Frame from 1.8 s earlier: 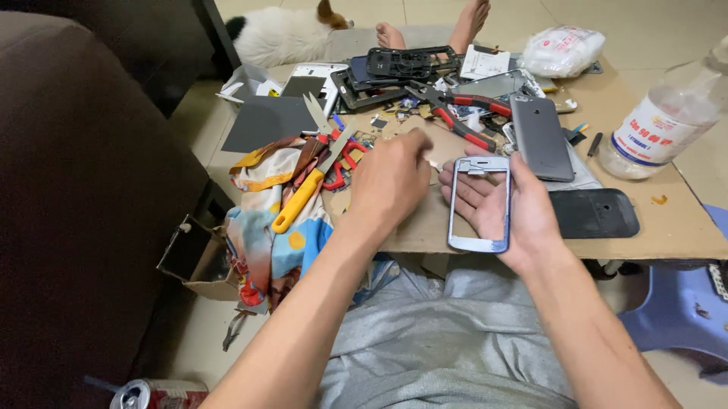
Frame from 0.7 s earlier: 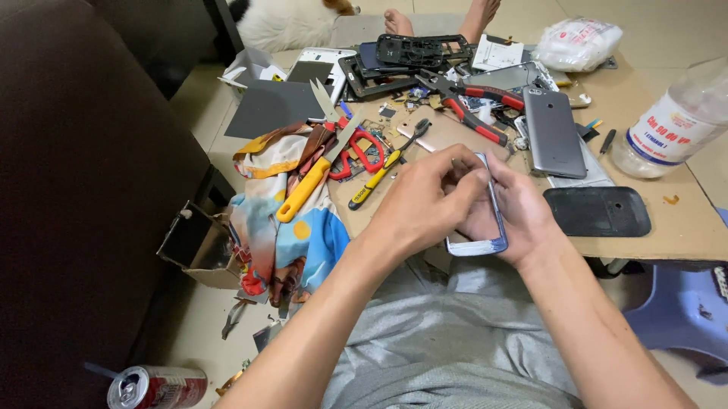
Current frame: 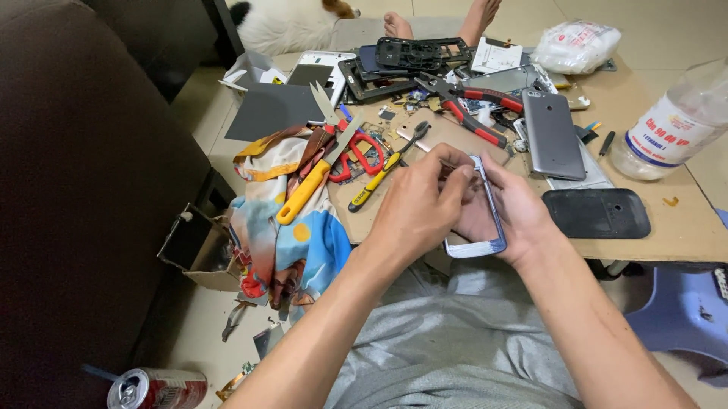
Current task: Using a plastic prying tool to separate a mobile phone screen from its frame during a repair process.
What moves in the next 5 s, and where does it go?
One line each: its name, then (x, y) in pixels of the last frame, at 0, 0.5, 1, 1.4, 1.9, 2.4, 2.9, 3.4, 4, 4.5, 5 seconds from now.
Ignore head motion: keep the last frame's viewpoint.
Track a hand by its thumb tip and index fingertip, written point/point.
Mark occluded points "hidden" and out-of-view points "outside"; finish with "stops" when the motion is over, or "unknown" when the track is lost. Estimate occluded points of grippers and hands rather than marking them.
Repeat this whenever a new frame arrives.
silver-blue phone frame: (473, 206) (471, 206) (469, 204) (473, 201) (475, 201) (472, 199) (476, 200) (480, 194) (474, 198) (473, 196) (474, 186)
left hand: (460, 176)/(468, 167) (471, 186)/(480, 174) (479, 208)/(487, 201) (489, 225)/(501, 219) (500, 225)/(508, 214) (498, 214)/(503, 214) (503, 222)/(507, 227) (506, 211)/(509, 225) (485, 226)/(496, 235) (484, 217)/(498, 229) (491, 194)/(500, 204)
right hand: (487, 155)/(456, 155) (491, 154)/(456, 168) (489, 150)/(436, 154) (500, 146)/(443, 149) (508, 149)/(457, 144) (500, 156)/(444, 159) (500, 155)/(449, 153) (507, 151)/(454, 150) (501, 154)/(447, 153) (502, 151)/(448, 155) (506, 157)/(448, 156)

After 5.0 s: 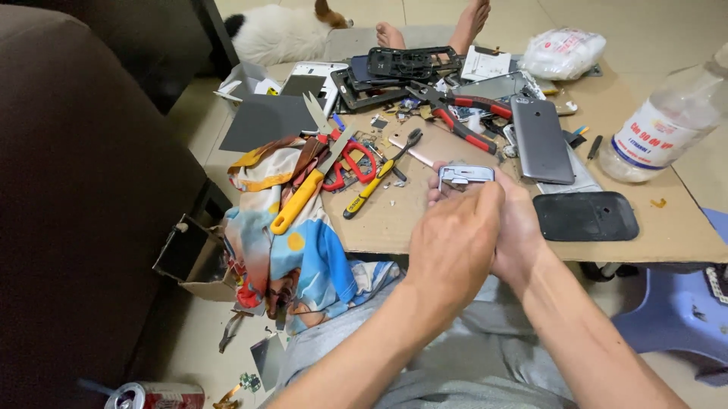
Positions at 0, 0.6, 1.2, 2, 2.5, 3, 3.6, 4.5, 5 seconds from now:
silver-blue phone frame: (466, 193) (462, 192) (455, 199) (450, 208) stops
thin metal tweezers: hidden hidden (425, 169) (419, 181) (421, 184) (422, 186) stops
left hand: (481, 202)/(490, 211) (481, 208)/(484, 203) (455, 173)/(441, 165) (444, 181)/(442, 178) (444, 182)/(443, 179) (444, 184)/(443, 180) (446, 186)/(446, 182) (451, 189)/(450, 184) (449, 191)/(450, 187)
right hand: (497, 165)/(440, 164) (488, 158)/(438, 162) (486, 139)/(441, 159) (461, 138)/(413, 170) (463, 142)/(419, 174) (460, 144)/(422, 175) (461, 143)/(416, 173) (460, 138)/(415, 174) (462, 148)/(421, 178)

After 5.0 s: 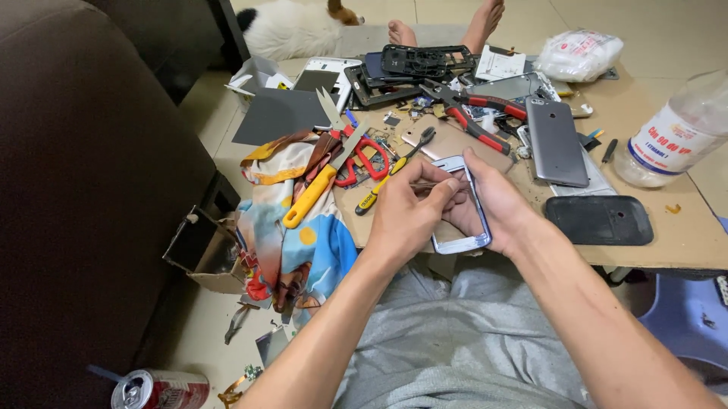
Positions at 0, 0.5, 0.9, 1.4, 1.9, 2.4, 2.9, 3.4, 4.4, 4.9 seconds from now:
silver-blue phone frame: (458, 204) (460, 206) (457, 205) (458, 205) (459, 205) (457, 205) (458, 205) (458, 205) (465, 185) (457, 222)
thin metal tweezers: (432, 186) (435, 194) (432, 187) (434, 190) (435, 191) (432, 188) (437, 192) (434, 188) (419, 178) (411, 184)
left hand: (457, 187)/(458, 184) (456, 193)/(457, 190) (458, 188)/(459, 185) (457, 192)/(458, 187) (456, 192)/(455, 188) (455, 188)/(457, 185) (457, 194)/(457, 190) (455, 190)/(457, 185) (443, 181)/(433, 171) (429, 186)/(414, 174)
right hand: (470, 145)/(428, 175) (470, 142)/(429, 169) (468, 140)/(421, 170) (471, 141)/(425, 170) (470, 138)/(423, 168) (469, 143)/(426, 170) (473, 142)/(430, 170) (472, 143)/(426, 169) (508, 136)/(474, 129) (465, 199)/(466, 183)

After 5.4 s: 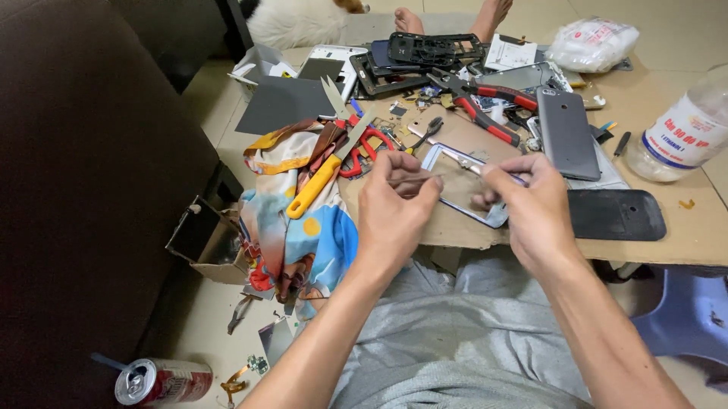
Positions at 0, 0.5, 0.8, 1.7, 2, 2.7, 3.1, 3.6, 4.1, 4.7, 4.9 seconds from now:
silver-blue phone frame: (469, 185) (482, 167) (493, 155) (491, 158) (490, 158) (489, 158) (489, 159) (486, 159) stops
thin metal tweezers: (415, 178) (432, 181) (461, 167) (457, 168) (456, 168) (450, 166) (442, 158) (473, 178) hidden hidden hidden
left hand: (436, 183)/(418, 166) (448, 188)/(431, 166) (472, 177)/(469, 164) (467, 176)/(461, 168) (466, 174)/(463, 167) (465, 172)/(460, 164) (459, 165)/(466, 156) (462, 184)/(467, 180) (461, 175)/(461, 175) (464, 177)/(459, 180) (465, 181)/(461, 184)
right hand: (485, 169)/(502, 166) (517, 149)/(499, 158) (524, 141)/(514, 151) (521, 142)/(512, 152) (518, 142)/(512, 150) (520, 139)/(512, 150) (520, 142)/(512, 151) (518, 141)/(511, 149) (513, 140)/(508, 151) stops

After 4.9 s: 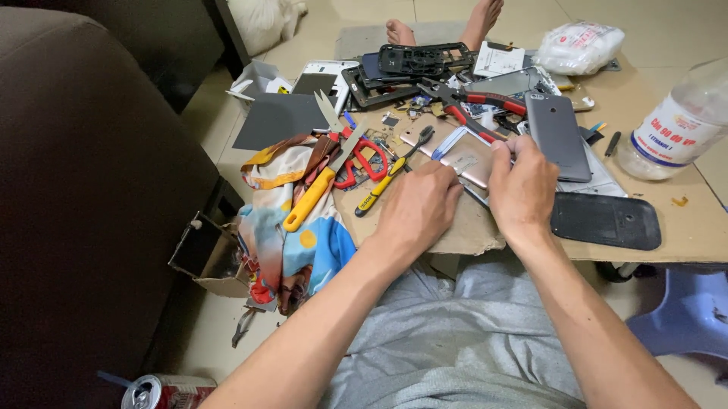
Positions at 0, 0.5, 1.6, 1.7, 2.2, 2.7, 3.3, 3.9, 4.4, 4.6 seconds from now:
silver-blue phone frame: (473, 165) (470, 167) (471, 168) (471, 167) (468, 167) (471, 169) (469, 168) (487, 153) (472, 179) (472, 195)
left hand: (456, 186)/(453, 189) (458, 189)/(453, 190) (451, 180)/(446, 184) (454, 186)/(456, 188) (452, 186)/(452, 189) (446, 184)/(447, 184) (459, 190)/(458, 192) (421, 175)/(427, 163) (443, 188)/(440, 174) (430, 194)/(439, 181)
right hand: (497, 146)/(500, 151) (492, 146)/(497, 150) (493, 148)/(494, 153) (495, 147)/(497, 152) (494, 145)/(496, 151) (493, 148)/(496, 153) (495, 148)/(496, 154) (520, 144)/(508, 149) (522, 151)/(488, 171) (527, 129)/(443, 154)

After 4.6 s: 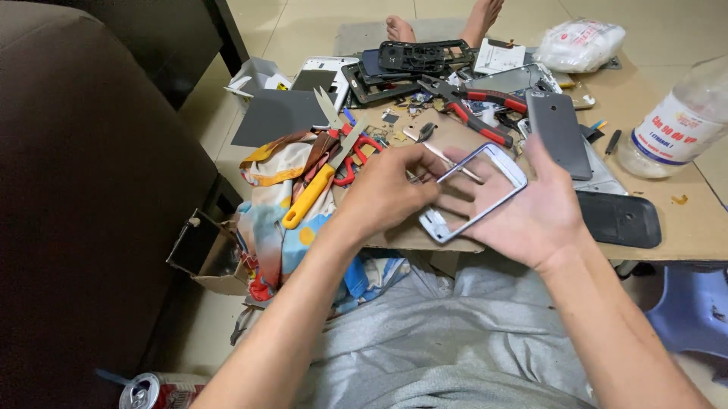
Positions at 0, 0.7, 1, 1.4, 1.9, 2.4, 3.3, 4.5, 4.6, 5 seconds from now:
silver-blue phone frame: (473, 193) (459, 203) (465, 199) (460, 192) (453, 178) (457, 185) (454, 190) stops
thin metal tweezers: (422, 173) (422, 175) (422, 176) (424, 167) (396, 172) (402, 133) (410, 172) (410, 169) (422, 179) (421, 178)
left hand: (432, 192)/(440, 179) (441, 171)/(441, 167) (430, 180)/(427, 167) (433, 168)/(430, 160) (376, 158)/(398, 134) (429, 150)/(426, 157) (435, 169)/(430, 162) (430, 164)/(425, 159) (445, 179)/(442, 170) (437, 173)/(437, 169)
right hand: (528, 127)/(444, 152) (505, 153)/(449, 156) (500, 159)/(441, 159) (503, 164)/(443, 147) (494, 157)/(442, 132) (494, 155)/(439, 137) (486, 171)/(432, 144) (485, 171)/(429, 142) (487, 172)/(434, 146) (481, 173)/(431, 149)

